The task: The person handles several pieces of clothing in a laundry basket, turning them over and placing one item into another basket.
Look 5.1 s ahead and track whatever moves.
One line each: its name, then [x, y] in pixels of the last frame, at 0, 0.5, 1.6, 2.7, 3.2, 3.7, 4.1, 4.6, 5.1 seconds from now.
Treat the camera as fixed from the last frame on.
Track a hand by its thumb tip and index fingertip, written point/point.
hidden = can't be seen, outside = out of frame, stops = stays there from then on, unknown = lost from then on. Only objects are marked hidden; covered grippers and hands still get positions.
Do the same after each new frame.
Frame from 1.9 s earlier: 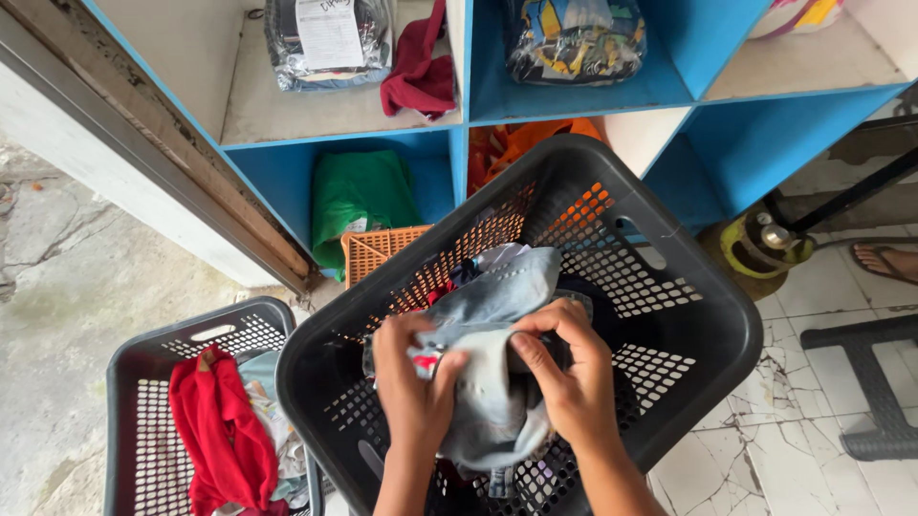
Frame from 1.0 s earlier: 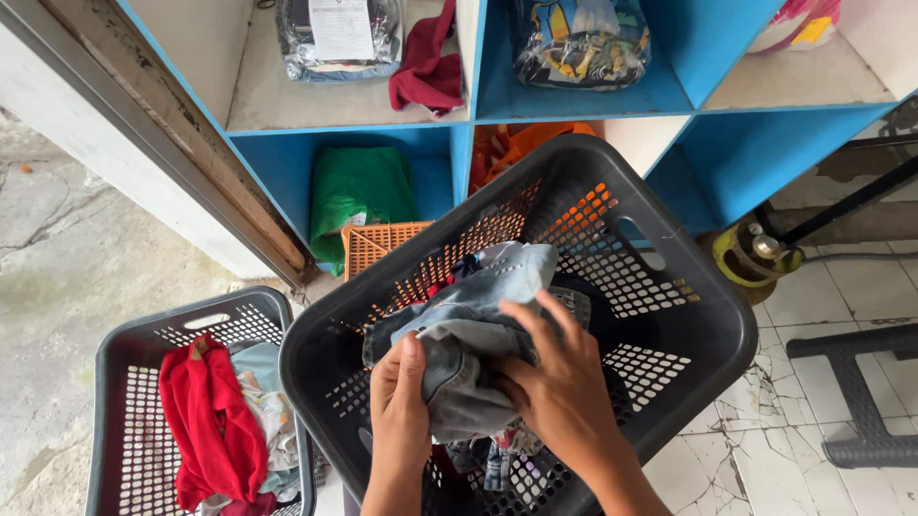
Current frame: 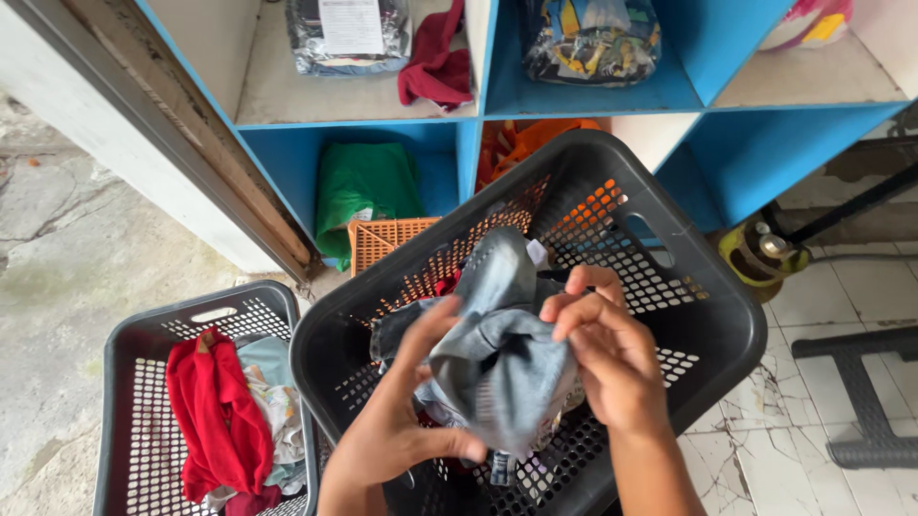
light blue child's jeans with red patch: [502, 351] [498, 360] [530, 347] [495, 332] [495, 335] [485, 347] [510, 351] [519, 351] [478, 347]
left hand: [488, 433]/[458, 314] [484, 322]/[475, 338] [527, 408]/[499, 330] [434, 338]/[459, 347] [451, 380]/[456, 329] [440, 347]/[441, 324] [486, 360]/[485, 319] [502, 345]/[501, 329] [432, 317]/[406, 303]
right hand: [573, 333]/[563, 342] [502, 425]/[523, 375] [592, 318]/[591, 323] [501, 367]/[520, 338] [464, 360]/[483, 346] [497, 363]/[517, 343] [533, 346]/[544, 350] [546, 342]/[561, 342] [531, 350]/[555, 337]

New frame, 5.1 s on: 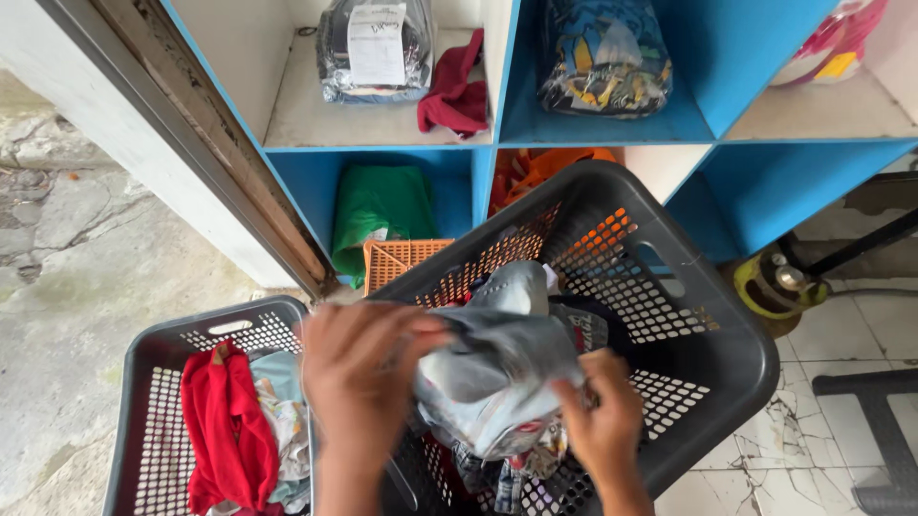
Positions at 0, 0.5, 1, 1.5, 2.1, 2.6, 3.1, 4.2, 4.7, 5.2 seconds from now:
light blue child's jeans with red patch: [495, 370] [518, 368] [506, 378] [552, 391] [522, 381] [521, 382] [532, 381] [526, 368] [535, 379] [554, 376]
left hand: [453, 337]/[430, 322] [434, 338]/[433, 341] [464, 334]/[457, 329] [515, 365]/[510, 347] [480, 338]/[482, 342] [466, 387]/[510, 327] [500, 375]/[507, 364] [477, 342]/[477, 345] [458, 355]/[458, 358] [556, 399]/[540, 378]
right hand: [546, 376]/[570, 365] [592, 332]/[602, 294] [524, 389]/[537, 368] [641, 358]/[640, 350] [547, 385]/[555, 352] [537, 394]/[555, 392] [577, 384]/[582, 386] [582, 373]/[580, 337] [647, 366]/[648, 361] [640, 371]/[645, 359]

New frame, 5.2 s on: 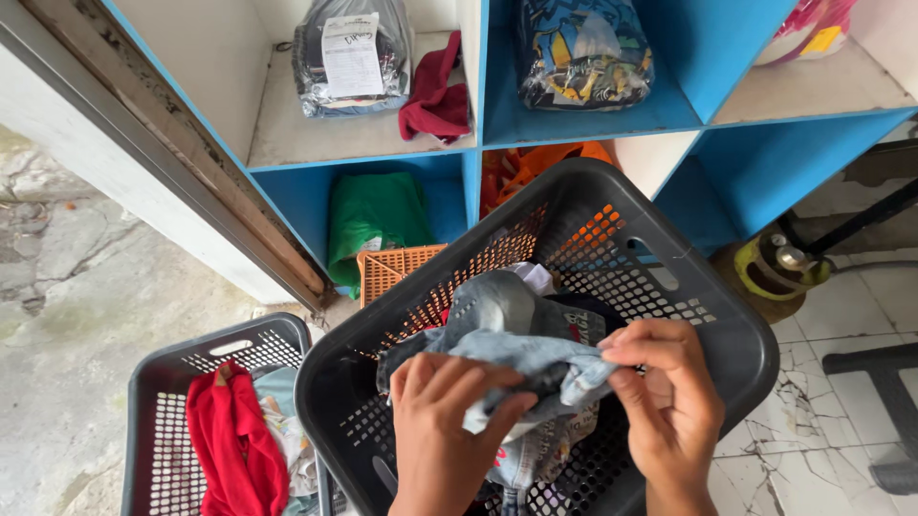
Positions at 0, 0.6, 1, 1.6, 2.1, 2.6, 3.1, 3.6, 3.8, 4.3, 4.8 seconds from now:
light blue child's jeans with red patch: [524, 376] [538, 385] [483, 387] [532, 325] [492, 371] [550, 327] [492, 422] [499, 397] [548, 399] [562, 325] [512, 316]
left hand: [527, 399]/[509, 379] [524, 399]/[516, 388] [376, 383]/[370, 365] [474, 405]/[460, 402] [451, 251]/[469, 235] [502, 399]/[480, 312] [433, 386]/[465, 370] [449, 351]/[454, 314] [448, 367]/[451, 329] [568, 243]/[516, 196] [493, 285]/[397, 155]
right hand: [610, 364]/[614, 352] [639, 353]/[639, 341] [599, 394]/[610, 341] [635, 292]/[694, 246] [529, 417]/[567, 298] [613, 316]/[624, 274] [541, 445]/[525, 321] [574, 370]/[582, 314] [599, 356]/[608, 306] [630, 209]/[669, 196] [576, 356]/[678, 194]

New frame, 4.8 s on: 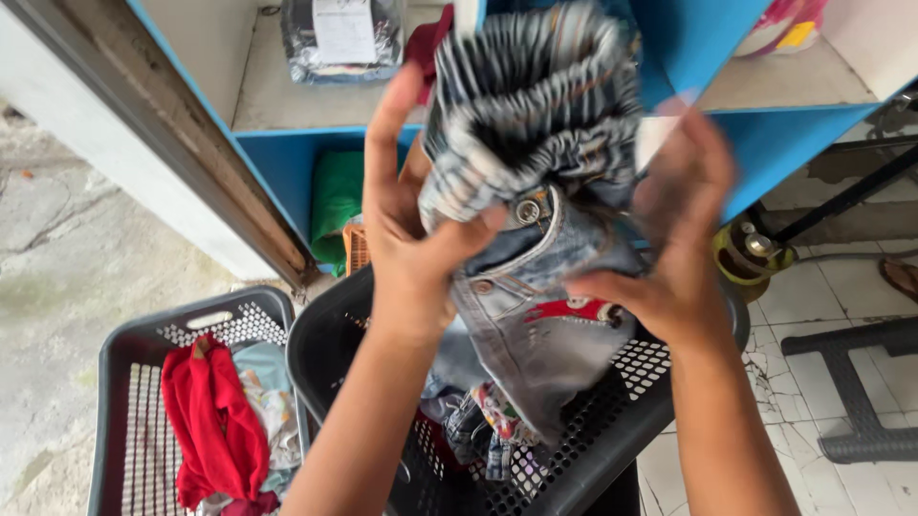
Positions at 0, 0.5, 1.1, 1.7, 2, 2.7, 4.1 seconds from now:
light blue child's jeans with red patch: [534, 229] [496, 314] [267, 371] [242, 412] stops
white garment with colorful print: [499, 409] [499, 409] [499, 409] [499, 409] [499, 409] [354, 326] [517, 356]
left hand: [507, 214]/[415, 84] [434, 359]/[430, 311] [301, 432]/[199, 395] [217, 389]/[154, 384] [281, 384]/[214, 367] [351, 392]/[313, 351] [519, 358]/[472, 307]
right hand: [580, 291]/[683, 137] [548, 213]/[530, 190] [329, 402]/[318, 329] [307, 398]/[296, 327] [360, 356]/[359, 311] [398, 358]/[412, 330] [493, 338]/[514, 301]

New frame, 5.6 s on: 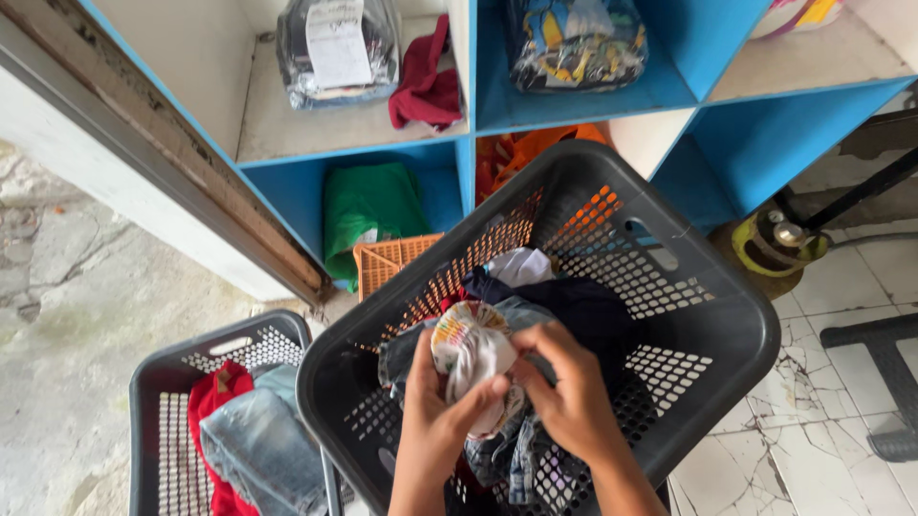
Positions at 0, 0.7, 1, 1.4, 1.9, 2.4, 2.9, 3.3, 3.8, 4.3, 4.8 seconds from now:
white garment with colorful print: [475, 361] [493, 360] [485, 353] [505, 347] [522, 365] [464, 370] [496, 383] [541, 358] [498, 358] [579, 328] [518, 373]
left hand: [504, 382]/[470, 326] [425, 353]/[447, 324] [422, 347]/[442, 316] [415, 336]/[420, 332] [471, 362]/[489, 350] [402, 340]/[440, 322] [435, 347]/[416, 330] [479, 376]/[470, 342] [495, 378]/[461, 310] [489, 368]/[490, 360] [492, 374]/[469, 332]
right hand: [514, 363]/[514, 346] [564, 329]/[575, 313] [511, 360]/[529, 347] [609, 335]/[597, 340] [528, 376]/[550, 329] [543, 344]/[561, 317] [593, 340]/[570, 341] [646, 310]/[628, 285] [539, 332]/[544, 331] [644, 278]/[682, 251] [538, 353]/[546, 335]

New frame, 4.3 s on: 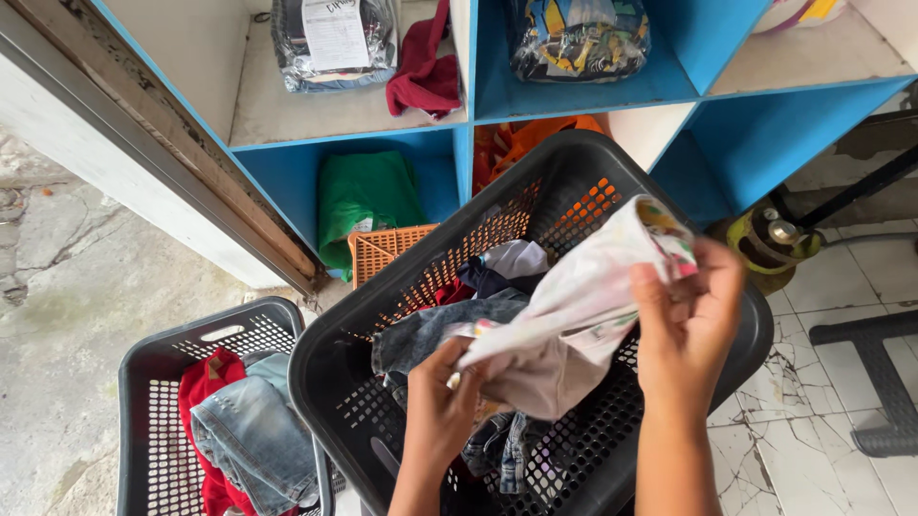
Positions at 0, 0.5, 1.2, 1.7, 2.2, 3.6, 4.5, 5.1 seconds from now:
white garment with colorful print: [577, 318] [514, 361] [473, 352] [508, 355] [537, 373] [513, 356] [498, 372] [451, 382]
left hand: [483, 357]/[485, 349] [487, 363]/[465, 321] [445, 348]/[460, 330] [445, 340]/[442, 336] [469, 361]/[466, 334] [473, 374]/[481, 365] [508, 409]/[433, 318] [416, 347]/[406, 336]
right hand: [643, 268]/[682, 242] [534, 343]/[542, 324] [491, 381]/[493, 341] [587, 304]/[587, 302] [578, 314]/[586, 318] [555, 337]/[556, 340] [574, 309]/[573, 312] [503, 420]/[501, 323]

